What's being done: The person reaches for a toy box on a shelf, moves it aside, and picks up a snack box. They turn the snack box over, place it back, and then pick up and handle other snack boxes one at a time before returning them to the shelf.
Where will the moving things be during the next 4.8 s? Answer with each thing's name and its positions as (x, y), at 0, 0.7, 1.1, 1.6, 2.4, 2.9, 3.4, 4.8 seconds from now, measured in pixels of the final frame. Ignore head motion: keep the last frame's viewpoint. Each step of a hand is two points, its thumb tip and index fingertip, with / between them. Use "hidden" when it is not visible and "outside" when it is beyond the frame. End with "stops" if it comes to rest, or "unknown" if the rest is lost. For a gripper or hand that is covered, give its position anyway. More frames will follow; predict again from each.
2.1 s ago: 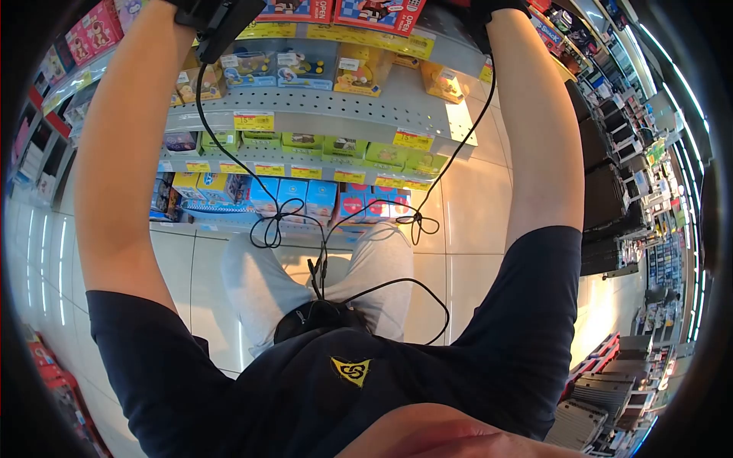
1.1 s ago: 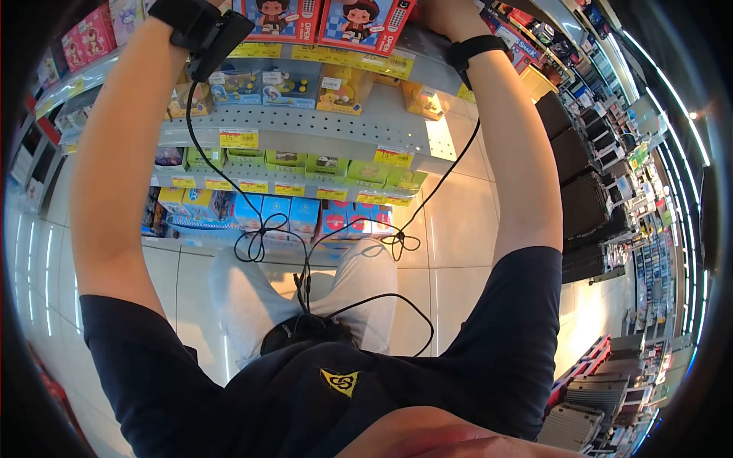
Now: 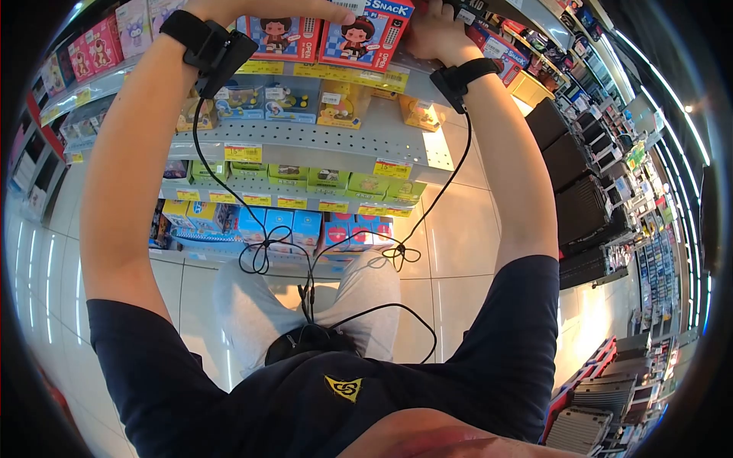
red and blue Snack toy box with white sticker: (284, 34) (286, 34) (284, 33) (326, 24) (380, 27) (382, 20) stops
red and blue Snack toy box: (364, 34) (366, 31) (368, 32) (410, 35) (450, 41) stops
red and blue Snack toy box: hidden hidden (462, 52) (481, 55) (489, 59) (488, 57) (486, 57) (481, 53)
left hand: (344, 20)/outside (349, 19)/outside (351, 18)/outside (394, 19)/outside (436, 31)/outside outside outside (371, 29)/outside
right hand: (409, 35)/(419, 5) (420, 23)/(418, 5) (428, 5)/outside (452, 64)/(516, 38) (456, 63)/(518, 48) (454, 62)/(516, 46) (452, 62)/(514, 46) (445, 58)/(506, 39)

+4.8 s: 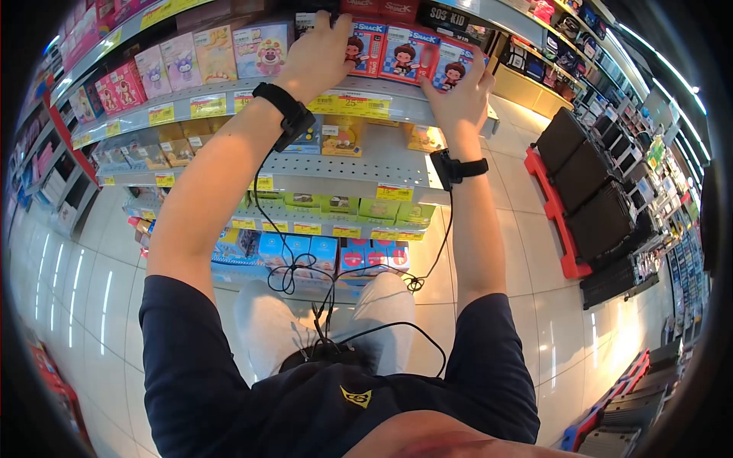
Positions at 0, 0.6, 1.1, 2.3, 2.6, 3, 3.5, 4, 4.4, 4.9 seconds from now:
red and blue Snack toy box: (409, 56) (409, 56) (409, 56) (389, 62) (389, 62) (392, 65) (407, 64) (407, 71) stops
red and blue Snack toy box: (456, 68) (460, 64) (450, 42) (476, 46) (477, 42) (478, 43) (488, 62) (482, 59) (462, 59) (474, 41)
left hand: (351, 63)/(351, 17) (381, 89)/(392, 56) (376, 101)/(382, 64) (389, 83)/(390, 38) (389, 84)/(393, 36) (390, 85)/(394, 38) (406, 68)/(410, 31) (416, 60)/(415, 32) (415, 63)/(401, 27) (423, 52)/(404, 32)
right hand: (423, 79)/(478, 48) (425, 75)/(485, 48) (405, 53)/(493, 35) (464, 43)/(503, 54) (458, 42)/(502, 51) (457, 44)/(503, 50) (472, 66)/(528, 76) (471, 67)/(517, 75) (472, 54)/(486, 49) (463, 46)/(504, 44)

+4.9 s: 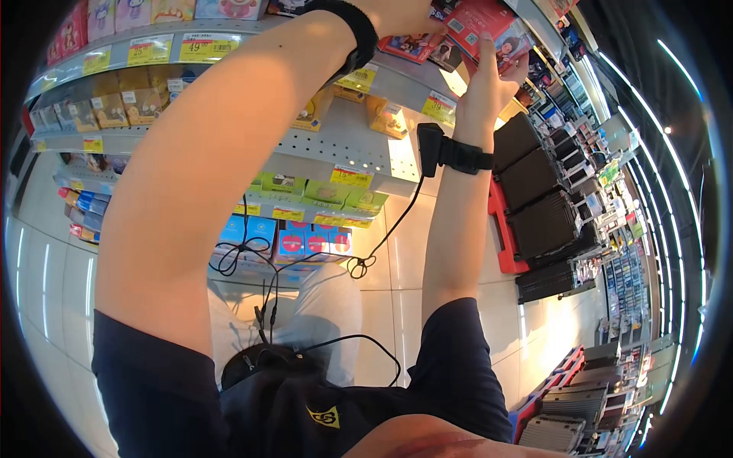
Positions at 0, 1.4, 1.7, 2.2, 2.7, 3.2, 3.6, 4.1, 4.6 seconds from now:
red and blue Snack toy box: (412, 44) (417, 44) (417, 40) (416, 43) (432, 52) (421, 47) (412, 38) (399, 37) (399, 37)
red and blue Snack toy box: (489, 33) (489, 28) (491, 25) (498, 31) (503, 35) (494, 29) (474, 17) (429, 6) (453, 3)
left hand: (431, 28)/(415, 2) (403, 21)/(408, 4) (404, 22)/(413, 0) (419, 36)/(431, 12) (408, 59)/(450, 29) (402, 34)/(429, 16) (404, 19)/outside (392, 16)/outside outside
right hand: (481, 36)/(516, 46) (481, 20)/(525, 40) (484, 20)/(526, 42) (485, 18)/(526, 42) (489, 22)/(525, 44) (482, 21)/(517, 42) (449, 2)/(504, 22) outside outside

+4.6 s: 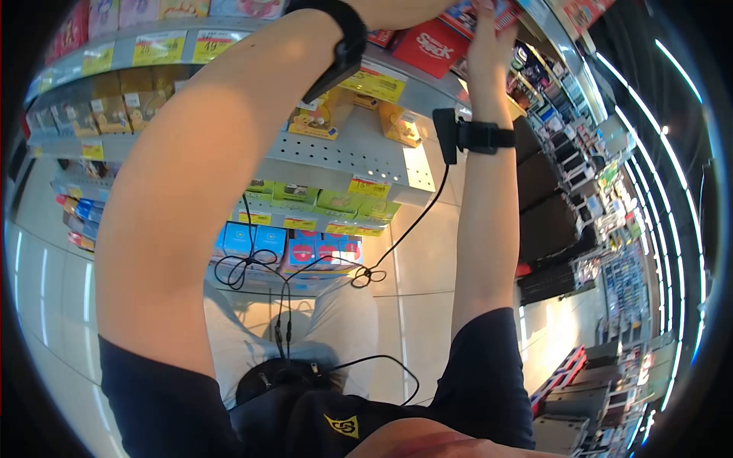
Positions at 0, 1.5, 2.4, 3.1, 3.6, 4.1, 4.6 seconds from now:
red and blue Snack toy box with white sticker: (380, 35) (380, 35) (380, 35) (380, 35) (387, 8) (385, 17) (384, 3)
red and blue Snack toy box: (479, 14) (465, 3) (471, 3) (468, 8) (472, 13) (476, 17) (481, 8)
left hand: outside/(421, 2) (409, 30)/outside (405, 19)/outside (403, 32)/outside (371, 18)/outside (352, 40)/outside outside
right hand: (479, 5)/(499, 7) (510, 5)/outside (499, 6)/outside (489, 10)/(481, 2) (499, 36)/(486, 26) (484, 32)/(490, 26) (490, 32)/(490, 27)

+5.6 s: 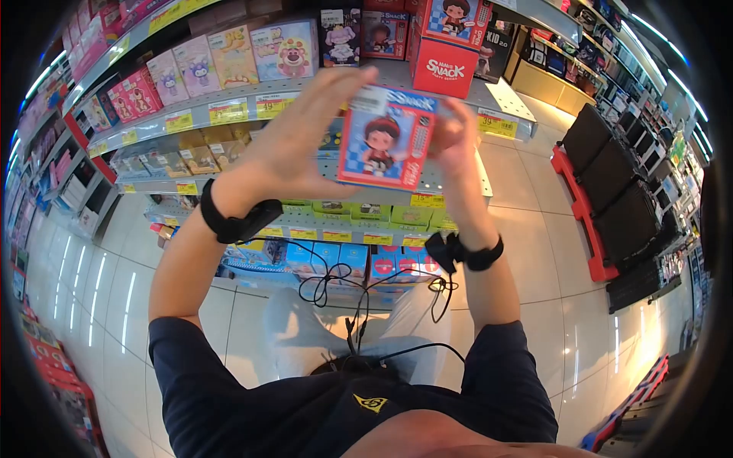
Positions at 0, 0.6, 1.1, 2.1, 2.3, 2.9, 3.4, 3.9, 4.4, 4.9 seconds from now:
red and blue Snack toy box with white sticker: (386, 137) (473, 109) (466, 108) (465, 111) (463, 110) (462, 110) (461, 111) (458, 109) (450, 105) (339, 34)
red and blue Snack toy box: (384, 37) (384, 37) (385, 40) (385, 42) (388, 39) (384, 43) (383, 56) stops
left hand: (354, 183)/(374, 72) (371, 29)/(375, 2) (379, 40)/(366, 23) (375, 34)/(381, 1) (367, 51)/(376, 3) (368, 40)/(371, 20) (377, 69)/(373, 31) (370, 67)/(379, 33) (414, 117)/(399, 55) (300, 20)/(303, 6)
right hand: (432, 143)/(445, 104) (475, 136)/(477, 108) (474, 133)/(476, 100) (466, 141)/(469, 105) (462, 141)/(467, 105) (463, 137)/(473, 105) (460, 139)/(471, 105) (454, 132)/(470, 97) (437, 126)/(466, 80) (500, 88)/(500, 74)

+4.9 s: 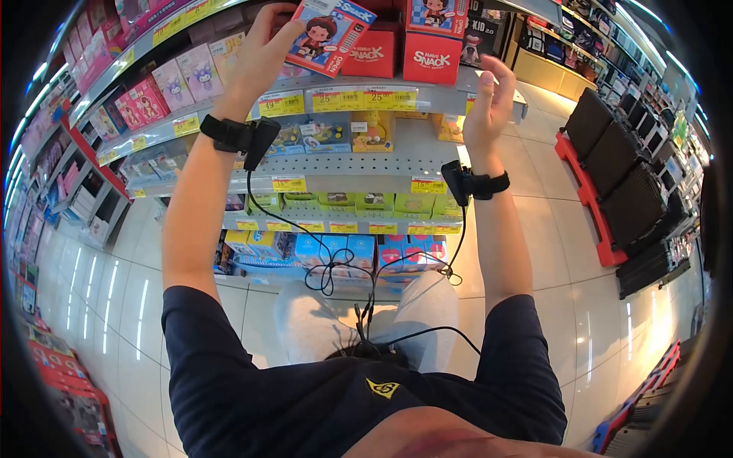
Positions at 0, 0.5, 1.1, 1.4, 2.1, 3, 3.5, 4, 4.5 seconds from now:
red and blue Snack toy box with white sticker: (329, 34) (292, 29) (310, 22) (308, 19) (310, 19) (328, 21) (341, 14) stops
left hand: (292, 24)/(294, 10) (267, 26)/(259, 10) (282, 21)/(271, 11) (282, 22)/(271, 11) (286, 21)/(273, 16) (296, 5)/outside outside stops
right hand: (482, 71)/(482, 59) (442, 76)/(479, 57) (370, 55)/(367, 28) (362, 63)/(370, 37) (349, 70)/(370, 38) (351, 65)/(371, 36) (351, 66)/(377, 29) (355, 66)/(374, 34) (353, 48)/(370, 37)

